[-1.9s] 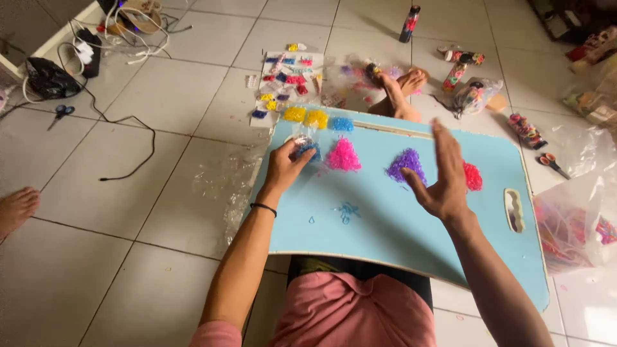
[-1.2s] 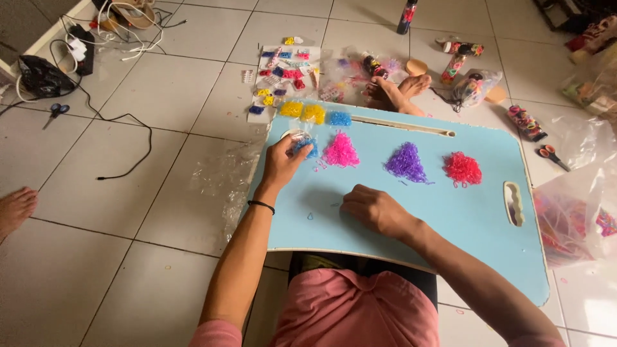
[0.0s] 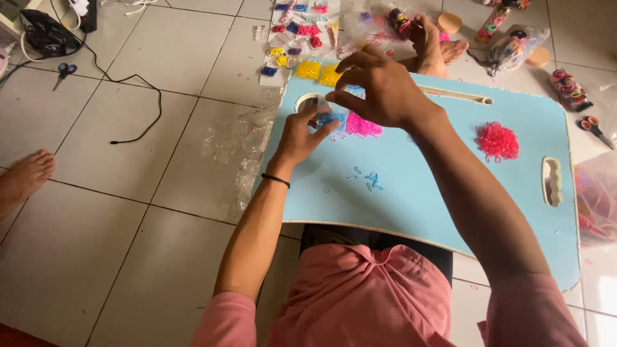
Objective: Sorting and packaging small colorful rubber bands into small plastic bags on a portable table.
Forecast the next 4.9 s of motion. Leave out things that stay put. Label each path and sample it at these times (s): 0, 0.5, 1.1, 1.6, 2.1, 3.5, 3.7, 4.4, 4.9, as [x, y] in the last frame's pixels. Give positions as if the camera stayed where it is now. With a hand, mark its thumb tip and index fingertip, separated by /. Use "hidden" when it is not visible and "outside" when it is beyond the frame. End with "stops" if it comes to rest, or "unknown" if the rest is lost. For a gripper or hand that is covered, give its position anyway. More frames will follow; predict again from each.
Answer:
small clear bag of blue rubber bands: [331, 120] [340, 129] [337, 130] [331, 119] [322, 108] [322, 112] [323, 113] [333, 122] [337, 121]
left hand: [337, 127]/[331, 116] [340, 131]/[335, 114] [338, 132]/[333, 117] [334, 124]/[331, 114] [325, 109]/[322, 101] [327, 113]/[322, 104] [327, 110]/[322, 105] [342, 125]/[339, 112] [344, 125]/[339, 115]
right hand: [334, 98]/[340, 88] [329, 121]/[338, 117] [332, 122]/[342, 124] [349, 96]/[352, 87] [339, 202]/[359, 159] [404, 218]/[386, 202] [399, 214]/[391, 206] [350, 91]/[342, 97] [345, 94]/[340, 94]

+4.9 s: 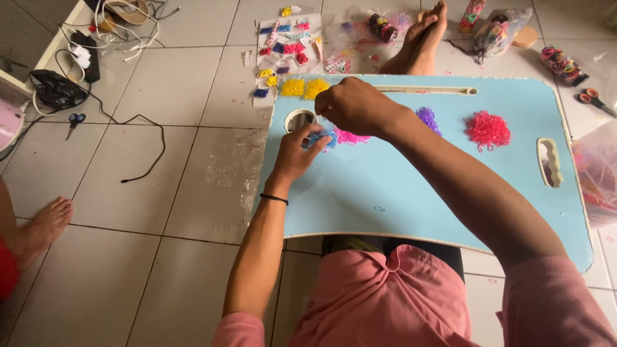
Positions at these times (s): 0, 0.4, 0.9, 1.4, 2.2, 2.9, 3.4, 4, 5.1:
small clear bag of blue rubber bands: [322, 138] [323, 140] [321, 136] [313, 132] [321, 141] [349, 145] [374, 130] [376, 136] [377, 153]
left hand: [329, 141]/[324, 131] [326, 141]/[325, 130] [325, 138]/[322, 130] [317, 133]/[312, 128] [327, 143]/[324, 132] [344, 144]/[342, 141] [370, 132]/[368, 127] [370, 140]/[367, 141] [376, 150]/[378, 145]
right hand: [322, 112]/[319, 113] [310, 129]/[328, 127] [331, 110]/[325, 95] [396, 255]/[386, 229] [317, 111]/[315, 113] [355, 152]/[356, 141] [376, 139]/[381, 141] [380, 136]/[384, 136] [387, 145]/[389, 147]

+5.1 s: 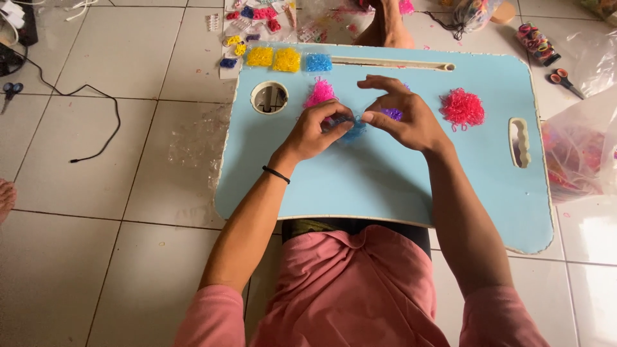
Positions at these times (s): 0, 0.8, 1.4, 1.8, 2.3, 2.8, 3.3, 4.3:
small clear bag of blue rubber bands: [351, 127] [353, 111] [348, 115] [350, 110] [351, 116] [349, 123] [352, 118] [319, 56]
left hand: [351, 124]/[353, 118] [346, 110]/[345, 101] [341, 101]/[333, 91] [342, 103]/[340, 91] [346, 105]/[340, 104] [345, 109]/[345, 110] [340, 104]/[338, 104] [249, 76]/[252, 84]
right hand: [361, 119]/[364, 121] [362, 108]/[370, 80] [359, 103]/[360, 104] [359, 107]/[360, 97] [359, 108]/[357, 101] [357, 114]/[356, 109] [359, 103]/[364, 101] [325, 38]/[326, 38]

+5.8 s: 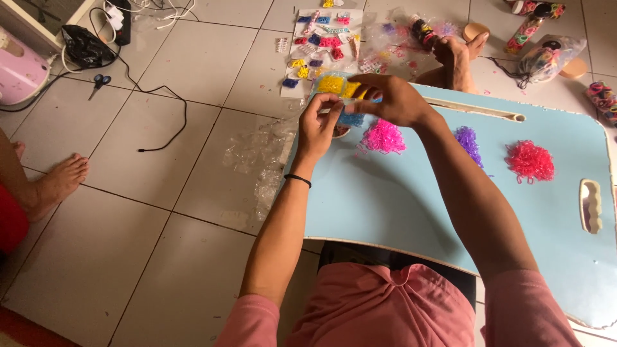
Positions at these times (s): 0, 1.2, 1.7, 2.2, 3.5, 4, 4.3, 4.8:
small clear bag of blue rubber bands: [350, 117] [352, 123] [354, 123] [354, 124] [359, 129] [414, 75] [388, 87] [388, 90]
left hand: [340, 104]/[339, 101] [345, 108]/[344, 110] [345, 109]/[343, 111] [343, 109]/[345, 107] [350, 112]/[347, 117] [326, 105]/[324, 110] [328, 99]/[326, 109] [329, 101]/[326, 106]
right hand: [351, 112]/[350, 82] [360, 110]/[360, 108] [362, 107]/[362, 108] [368, 108]/[363, 104] [366, 115]/[365, 113] [423, 54]/[426, 55] [396, 69]/[397, 69] [416, 67]/[418, 50]

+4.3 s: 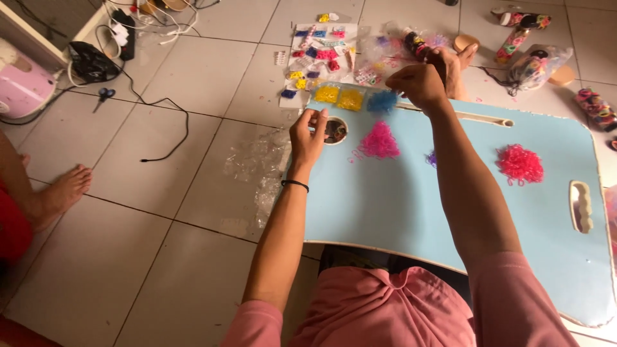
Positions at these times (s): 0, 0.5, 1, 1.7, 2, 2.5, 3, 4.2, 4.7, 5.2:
pile of purple rubber bands: [432, 158] [432, 158] [432, 158] [432, 158] [432, 158] [441, 147] [440, 151] [449, 148] stops
left hand: [326, 113]/[325, 122] [327, 114]/[324, 119] [395, 155]/[384, 126] [364, 162]/[378, 157] [402, 179]/[418, 175] [464, 182]/[470, 173] [494, 186]/[492, 187] [447, 179]/[461, 174] [441, 163]/[458, 142] [446, 172]/[459, 146]
right hand: [389, 83]/[391, 83] [408, 82]/[409, 65] [479, 139]/[491, 118] [501, 134]/[513, 121] [516, 131]/[527, 120] [529, 127]/[537, 117] [530, 132]/[541, 121] [490, 162]/[479, 158] [491, 157]/[480, 140] [496, 157]/[481, 146]

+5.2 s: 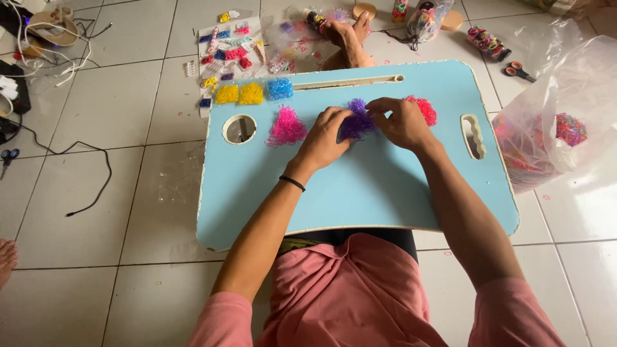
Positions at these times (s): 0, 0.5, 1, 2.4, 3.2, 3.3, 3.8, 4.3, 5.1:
left hand: [348, 140]/[352, 114] [365, 133]/[364, 115] [328, 110]/[330, 93] [351, 94]/[351, 87] [349, 97]/[343, 87] [348, 92]/[343, 82] [345, 93]/[343, 82] [349, 95]/[347, 80] [354, 128]/[346, 94]
right hand: [382, 116]/[368, 109] [385, 123]/[373, 113] [354, 135]/[348, 112] [353, 116]/[355, 88] [366, 104]/[362, 81] [368, 101]/[366, 76] [371, 98]/[370, 81] [375, 93]/[372, 77] [376, 97]/[368, 85]

